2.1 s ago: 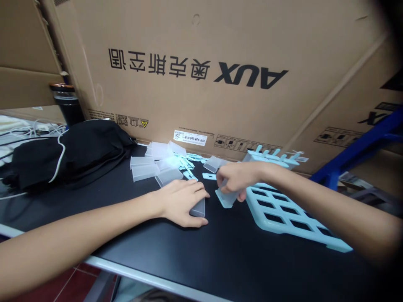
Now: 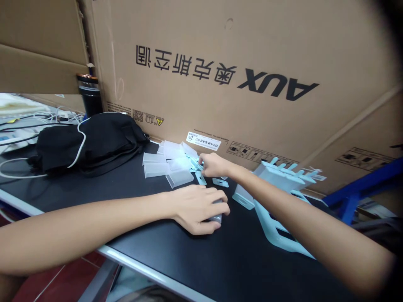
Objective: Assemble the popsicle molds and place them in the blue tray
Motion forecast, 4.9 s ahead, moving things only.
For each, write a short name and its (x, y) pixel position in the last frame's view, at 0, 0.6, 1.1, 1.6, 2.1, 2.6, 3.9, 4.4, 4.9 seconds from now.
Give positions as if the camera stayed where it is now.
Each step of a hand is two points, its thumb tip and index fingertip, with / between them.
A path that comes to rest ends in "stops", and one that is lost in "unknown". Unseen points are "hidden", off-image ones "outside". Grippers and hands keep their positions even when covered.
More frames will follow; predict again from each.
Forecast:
translucent popsicle mold cup: (244, 193) (244, 193) (251, 201) (229, 215) (231, 213) (233, 214) hidden (307, 189) (307, 188)
blue slotted mold lid: (243, 201) (243, 201) (248, 206) (237, 210) (237, 206) (238, 204) hidden (312, 181) (311, 181)
blue popsicle stick: (200, 161) (248, 177) (266, 187) (276, 193) (275, 198) (256, 200) hidden (317, 175) (318, 174)
translucent popsicle mold cup: (215, 214) (209, 185) (217, 186) (229, 188) (229, 188) (229, 188) (229, 188) (229, 188) (240, 203)
left hand: (219, 227)/(224, 214) (213, 202)/(212, 192) (225, 214)/(239, 188) (228, 224)/(234, 205) (227, 223)/(227, 205) (228, 223)/(227, 204) (215, 206)/(216, 203) (216, 207)/(217, 205) (217, 212)/(227, 205)
right hand: (205, 173)/(200, 167) (242, 188)/(246, 189) (244, 199)/(251, 202) (268, 187)/(246, 185) (263, 198)/(252, 198) (245, 208)/(239, 206) unknown

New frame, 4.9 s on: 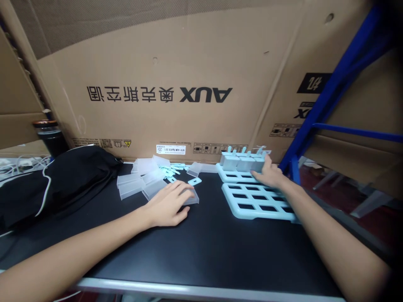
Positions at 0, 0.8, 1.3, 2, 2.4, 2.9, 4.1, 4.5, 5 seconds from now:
translucent popsicle mold cup: (188, 195) (194, 212) (186, 219) (183, 210) (189, 223) (145, 160) hidden (206, 208) (198, 197)
blue slotted mold lid: (195, 181) (193, 182) (208, 192) (188, 210) (194, 223) (149, 157) hidden (213, 208) (201, 188)
blue popsicle stick: hidden hidden hidden hidden hidden hidden (163, 192) (225, 168) (216, 173)
left hand: (187, 209)/(194, 200) (185, 219)/(192, 218) (199, 240)/(202, 202) (193, 225)/(196, 196) (191, 235)/(197, 214) (157, 161)/(145, 154) unknown
right hand: (251, 169)/(267, 156) (198, 194)/(192, 178) (209, 196)/(202, 192) (192, 203)/(192, 196) (189, 175)/(182, 173) (168, 168)/(171, 166) (165, 196)/(171, 192) (224, 162)/(220, 170) (211, 171)/(208, 173)

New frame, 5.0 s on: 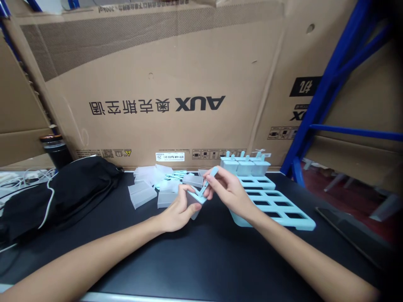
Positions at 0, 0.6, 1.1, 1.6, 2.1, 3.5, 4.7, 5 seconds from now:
translucent popsicle mold cup: (194, 205) (198, 207) (197, 205) (214, 195) (265, 173) stops
blue slotted mold lid: (197, 195) (199, 195) (195, 195) (212, 179) (266, 166) stops
blue popsicle stick: (208, 180) (199, 188) (196, 188) (213, 171) (266, 160) (269, 163) stops
translucent popsicle mold cup: (193, 180) (193, 180) (193, 180) (193, 180) (193, 180) (193, 180) (201, 195) (211, 190)
blue slotted mold lid: hidden hidden hidden hidden hidden (184, 192) (201, 218) (201, 217)
left hand: (199, 204)/(193, 193) (203, 210)/(188, 195) (197, 207)/(187, 197) (204, 217)/(189, 203) (203, 224)/(199, 221) (192, 206)/(189, 199) (199, 225)/(200, 213) (200, 222)/(197, 211)
right hand: (206, 178)/(204, 180) (195, 198)/(205, 204) (196, 206)/(190, 186) (211, 183)/(216, 181) (258, 168)/(266, 165) (201, 195)/(195, 181) (200, 201)/(201, 188) (204, 191)/(205, 177)

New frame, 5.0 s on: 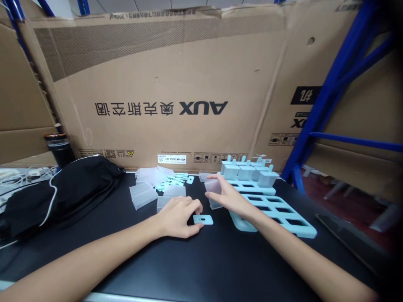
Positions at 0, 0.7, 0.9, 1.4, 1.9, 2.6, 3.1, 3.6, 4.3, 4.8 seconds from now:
translucent popsicle mold cup: (214, 192) (204, 207) (204, 208) (203, 209) (209, 208) (212, 205) (235, 168) (217, 183) (204, 196) (218, 183)
blue slotted mold lid: (203, 220) (203, 221) (204, 222) (203, 222) (207, 219) (209, 216) (216, 173) (203, 192) (189, 194) (215, 173)
blue popsicle stick: hidden hidden hidden hidden hidden (185, 176) (198, 186) (190, 197) (183, 193) (212, 166)
left hand: (201, 224)/(198, 214) (204, 228)/(191, 211) (202, 227)/(192, 210) (201, 227)/(193, 213) (175, 181)/(176, 181) (177, 176)/(184, 177) (196, 184)/(196, 185) (191, 198)/(188, 199) (187, 198)/(178, 192) (188, 204)/(185, 195)
right hand: (206, 193)/(207, 180) (200, 203)/(205, 200) (202, 208)/(206, 200) (206, 217)/(200, 209) (210, 216)/(203, 205) (212, 214)/(203, 201) (224, 172)/(233, 156) (210, 186)/(214, 170) (199, 201)/(202, 195) (217, 184)/(216, 172)

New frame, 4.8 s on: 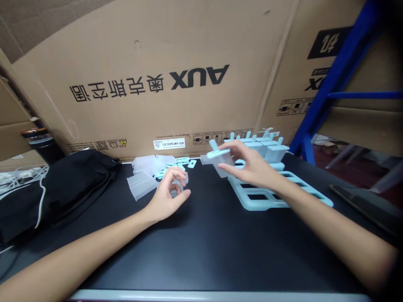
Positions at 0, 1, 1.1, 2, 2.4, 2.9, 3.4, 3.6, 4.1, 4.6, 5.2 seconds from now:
translucent popsicle mold cup: (223, 164) (260, 154) stops
blue slotted mold lid: (219, 154) (263, 146) (262, 145) (259, 148) stops
blue popsicle stick: (214, 146) (267, 137) (266, 138) (262, 141) stops
translucent popsicle mold cup: (177, 177) (177, 177) (177, 177) (177, 177) (177, 177) (177, 177) (206, 175) (209, 164) (181, 161) (180, 166) (188, 169)
blue slotted mold lid: hidden hidden hidden hidden hidden hidden hidden hidden (181, 172) (179, 175) (187, 179)
blue popsicle stick: hidden hidden hidden hidden hidden hidden (200, 176) (210, 195) stops
translucent popsicle mold cup: (168, 189) (168, 189) (168, 189) (185, 196) (196, 200) (196, 198) (189, 189) (185, 187) (176, 186) (166, 183) (166, 183)
left hand: (190, 190)/(185, 181) (194, 212)/(200, 216) (194, 212)/(200, 216) (186, 194)/(185, 194) (197, 211)/(208, 202) (198, 207)/(200, 194) (188, 192)/(186, 187) (185, 193)/(185, 188) (192, 200)/(194, 198) (206, 226)/(211, 213) (207, 224)/(208, 208)
right hand: (221, 165)/(219, 152) (268, 149)/(265, 147) (267, 149)/(263, 147) (263, 155)/(266, 146) (239, 163)/(242, 163) (198, 182)/(194, 169) (209, 179)/(209, 174) (208, 163)/(215, 165) (184, 162)/(181, 159) (181, 169)/(180, 164) (192, 174)/(184, 166)

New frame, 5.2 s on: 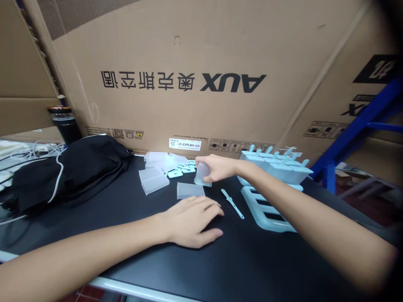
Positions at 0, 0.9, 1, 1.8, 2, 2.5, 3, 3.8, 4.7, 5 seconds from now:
translucent popsicle mold cup: (203, 173) (227, 187) (226, 187) (223, 188) (215, 188) (210, 216) (215, 214) (266, 172) (260, 172) (259, 171)
blue slotted mold lid: (202, 183) (209, 194) (209, 194) (201, 186) (196, 181) (208, 201) (213, 200) (265, 161) (260, 164) (258, 163)
blue popsicle stick: (232, 203) (232, 203) (232, 203) (232, 203) (241, 206) (238, 196) (228, 193) (276, 151) (267, 156) (267, 156)
translucent popsicle mold cup: (190, 191) (190, 191) (190, 191) (190, 191) (190, 191) (190, 191) (190, 191) (195, 187) (199, 191) (200, 190)
left hand: (222, 234)/(222, 218) (215, 200)/(211, 197) (215, 199)/(211, 197) (209, 188)/(207, 189) (203, 183)/(200, 182) (215, 209)/(210, 203) (216, 221)/(216, 209) (201, 201)/(203, 194) (202, 203)/(205, 197) (203, 203)/(208, 196)
right hand: (207, 179)/(200, 170) (222, 193)/(221, 173) (223, 194)/(222, 174) (226, 185)/(220, 177) (225, 196)/(225, 189) (231, 194)/(228, 191) (222, 198)/(219, 194) (268, 165)/(264, 168) (268, 173)/(260, 168) (269, 175)/(260, 169)

